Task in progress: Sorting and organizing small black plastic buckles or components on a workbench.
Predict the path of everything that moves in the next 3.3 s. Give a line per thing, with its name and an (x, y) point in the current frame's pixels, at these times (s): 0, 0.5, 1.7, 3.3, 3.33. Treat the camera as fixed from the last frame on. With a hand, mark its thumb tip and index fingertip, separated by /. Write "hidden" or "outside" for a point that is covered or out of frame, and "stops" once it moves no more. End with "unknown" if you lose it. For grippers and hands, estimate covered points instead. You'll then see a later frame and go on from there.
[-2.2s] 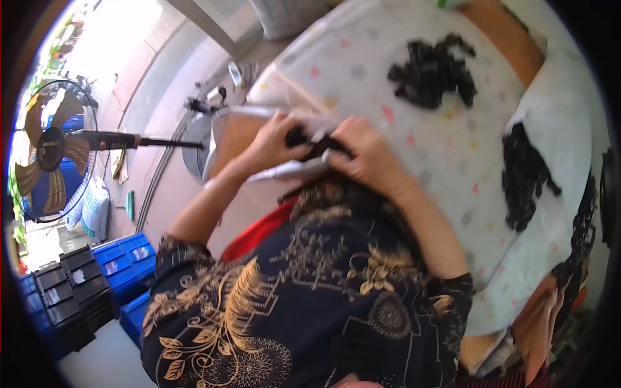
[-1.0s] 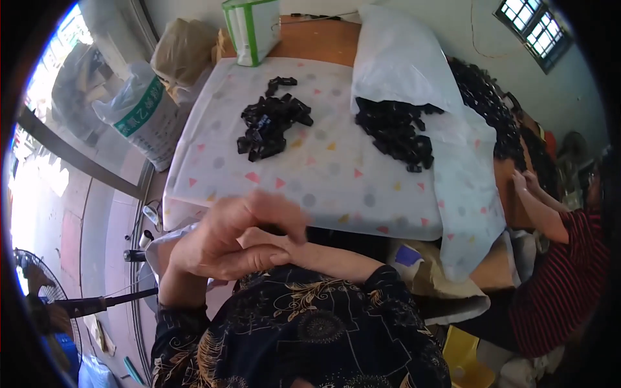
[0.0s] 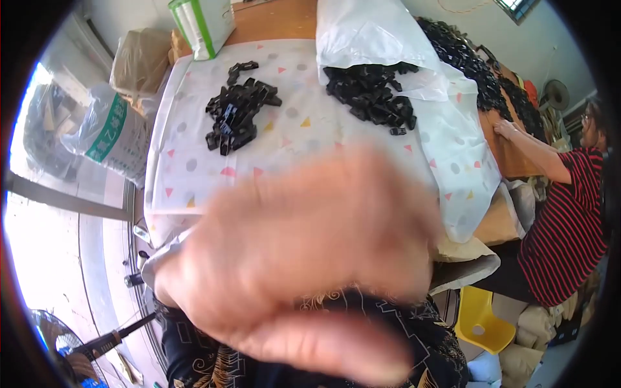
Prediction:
white sack with brown lining: (160, 260) (191, 267) (190, 267) (179, 243) (179, 243)
left hand: outside/(575, 269) (395, 365)/outside (387, 344)/(434, 321) (298, 154)/(297, 148) (301, 153)/(300, 147)
right hand: (237, 247)/(237, 245) (245, 248)/(246, 245) (250, 245)/(250, 242) (390, 149)/(388, 137) (383, 149)/(382, 138)

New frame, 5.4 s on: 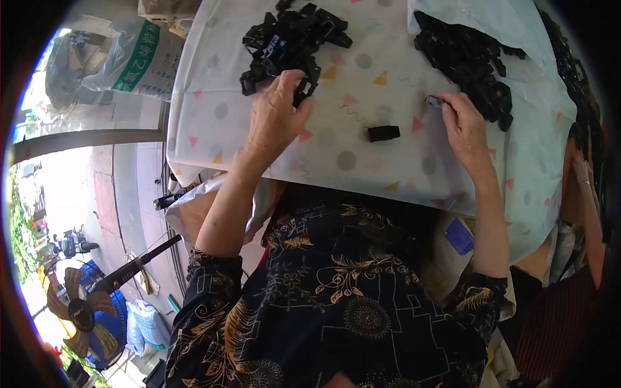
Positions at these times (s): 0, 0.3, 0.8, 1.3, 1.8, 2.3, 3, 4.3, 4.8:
black buckle frame: (303, 89) (377, 101) (394, 105) (385, 101) (391, 117) (389, 133) stops
black buckle cover: (435, 101) (435, 112) (432, 109) (396, 103) (402, 120) (400, 132) stops
black buckle frame: hidden hidden hidden hidden hidden (317, 74) (390, 95) (384, 86) (389, 111)
black buckle cover: hidden hidden hidden hidden hidden (479, 117) (444, 102) (396, 88) (401, 113)
left hand: (311, 96)/(303, 75) (363, 100)/(378, 84) (375, 113)/(386, 97) (378, 117)/(384, 100) (375, 126)/(378, 109) (300, 74)/(311, 61) (380, 102)/(382, 83) (376, 102)/(379, 85) (307, 76)/(313, 63)
right hand: (450, 103)/(448, 88) (446, 109)/(446, 97) (431, 121)/(431, 101) (404, 120)/(397, 102) (418, 125)/(418, 103) (469, 118)/(477, 106) (440, 114)/(439, 96) (397, 109)/(389, 88) (469, 100)/(472, 87)

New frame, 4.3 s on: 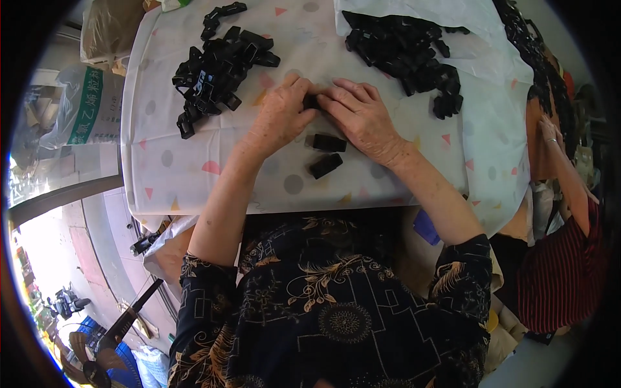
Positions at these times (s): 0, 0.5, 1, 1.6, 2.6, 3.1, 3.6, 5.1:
black buckle frame: (310, 101) (318, 127) stops
black buckle cover: (321, 101) (330, 127) stops
black buckle frame: hidden (230, 103) (256, 107) (282, 103) (330, 95) (342, 104) stops
black buckle cover: hidden (413, 80) (402, 101) (405, 107) (342, 95) (353, 103) stops
black buckle frame: hidden hidden hidden (268, 114) (268, 114) (268, 114) (292, 62) (342, 82)
black buckle cover: hidden hidden hidden hidden hidden hidden (425, 98) (363, 76)
left hand: (312, 112)/(312, 94) (238, 104)/(241, 90) (252, 112)/(253, 102) (258, 97)/(275, 90) (329, 104)/(332, 87) (279, 90)/(279, 68) (292, 75)/(287, 59) (336, 92)/(334, 71)
right hand: (334, 114)/(320, 96) (409, 85)/(410, 70) (401, 102)/(401, 88) (405, 115)/(404, 103) (355, 105)/(345, 89) (423, 103)/(427, 86) (426, 106)/(424, 94) (372, 84)/(366, 68)

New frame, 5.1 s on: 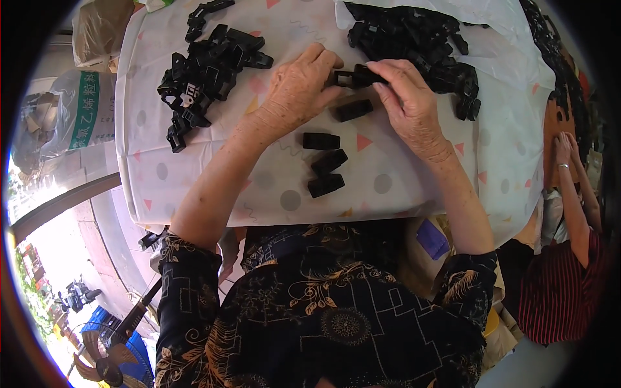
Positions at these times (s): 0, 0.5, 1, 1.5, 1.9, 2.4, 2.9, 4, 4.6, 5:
black buckle frame: (345, 79) (337, 76) (333, 61) hidden hidden hidden hidden hidden hidden hidden
black buckle cover: (369, 74) (350, 79) (348, 61) hidden hidden hidden hidden hidden hidden hidden
handful of assembled black buckles: hidden hidden hidden (334, 125) (210, 201) hidden hidden hidden hidden hidden
pile of black buckle covers: (415, 47) (415, 47) (415, 47) (415, 47) (415, 47) (415, 47) (411, 35) (364, 66) stops
black buckle cover: hidden hidden hidden hidden hidden hidden hidden hidden (390, 111) (396, 126)
left hand: (340, 89)/(336, 67) (339, 88)/(338, 69) (339, 74)/(334, 52) (333, 144)/(318, 117) (223, 208)/(200, 197) (196, 209)/(173, 197) (195, 115)/(174, 103) (233, 107)/(226, 96) (286, 153)/(284, 145) (286, 160)/(280, 141)
right hand: (379, 83)/(373, 65) (366, 90)/(355, 74) (366, 75)/(354, 58) (325, 105)/(316, 94) (194, 187)/(194, 179) (263, 159)/(255, 138) (449, 57)/(459, 47) (414, 132)/(419, 116) (380, 130)/(388, 112) (382, 139)/(390, 122)

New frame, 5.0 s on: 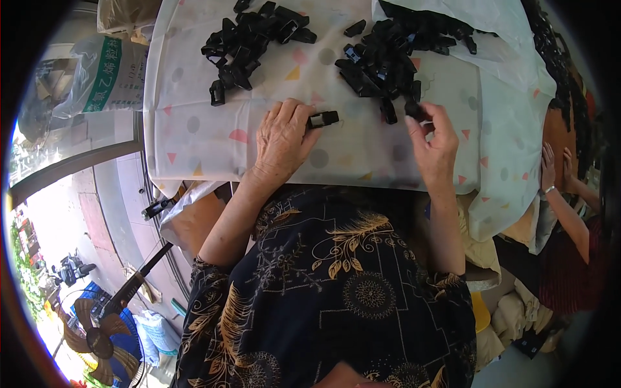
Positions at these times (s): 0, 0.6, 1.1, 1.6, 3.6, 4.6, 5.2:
black buckle frame: (323, 119) (317, 126) (317, 127) (313, 127) (311, 142) stops
black buckle cover: (416, 112) (350, 129) (352, 134) (347, 126) (322, 142) stops
black buckle cover: hidden hidden hidden hidden (386, 106) (390, 120) (396, 126)
left hand: (315, 131)/(313, 112) (314, 136)/(313, 116) (315, 139)/(313, 116) (312, 141)/(309, 117) (297, 127)/(288, 103) (310, 85)/(299, 74) (310, 69)/(317, 62)
right hand: (403, 121)/(412, 107) (348, 142)/(348, 112) (361, 138)/(357, 116) (359, 136)/(355, 117) (384, 114)/(389, 97) (394, 128)/(395, 113) (413, 128)/(399, 110)

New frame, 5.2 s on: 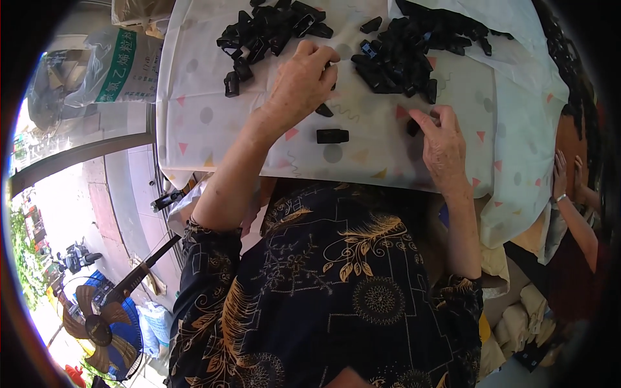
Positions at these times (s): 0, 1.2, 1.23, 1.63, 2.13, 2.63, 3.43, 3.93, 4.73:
black buckle frame: (330, 76) (347, 98) (346, 98) (340, 97) (330, 126) stops
black buckle cover: (413, 126) (352, 97) (352, 97) (348, 97) (341, 127) stops
black buckle frame: (324, 110) (324, 110) (324, 110) (324, 110) (324, 110) (300, 81) (343, 99) (340, 99) (326, 97)
black buckle cover: hidden hidden hidden hidden (380, 74) (384, 71) (378, 91) (374, 95) (351, 102)
left hand: (328, 65)/(335, 58) (343, 108)/(346, 91) (344, 108)/(347, 91) (339, 105)/(343, 89) (296, 113)/(306, 96) (318, 95)/(309, 82) (334, 107)/(339, 89) (334, 109)/(336, 92) (335, 112)/(337, 94)
right hand: (430, 129)/(416, 110) (367, 109)/(358, 92) (368, 109)/(357, 92) (364, 110)/(351, 92) (397, 83)/(392, 72) (389, 84)/(386, 77) (388, 95)/(378, 76) (388, 104)/(380, 85) (366, 112)/(353, 97)

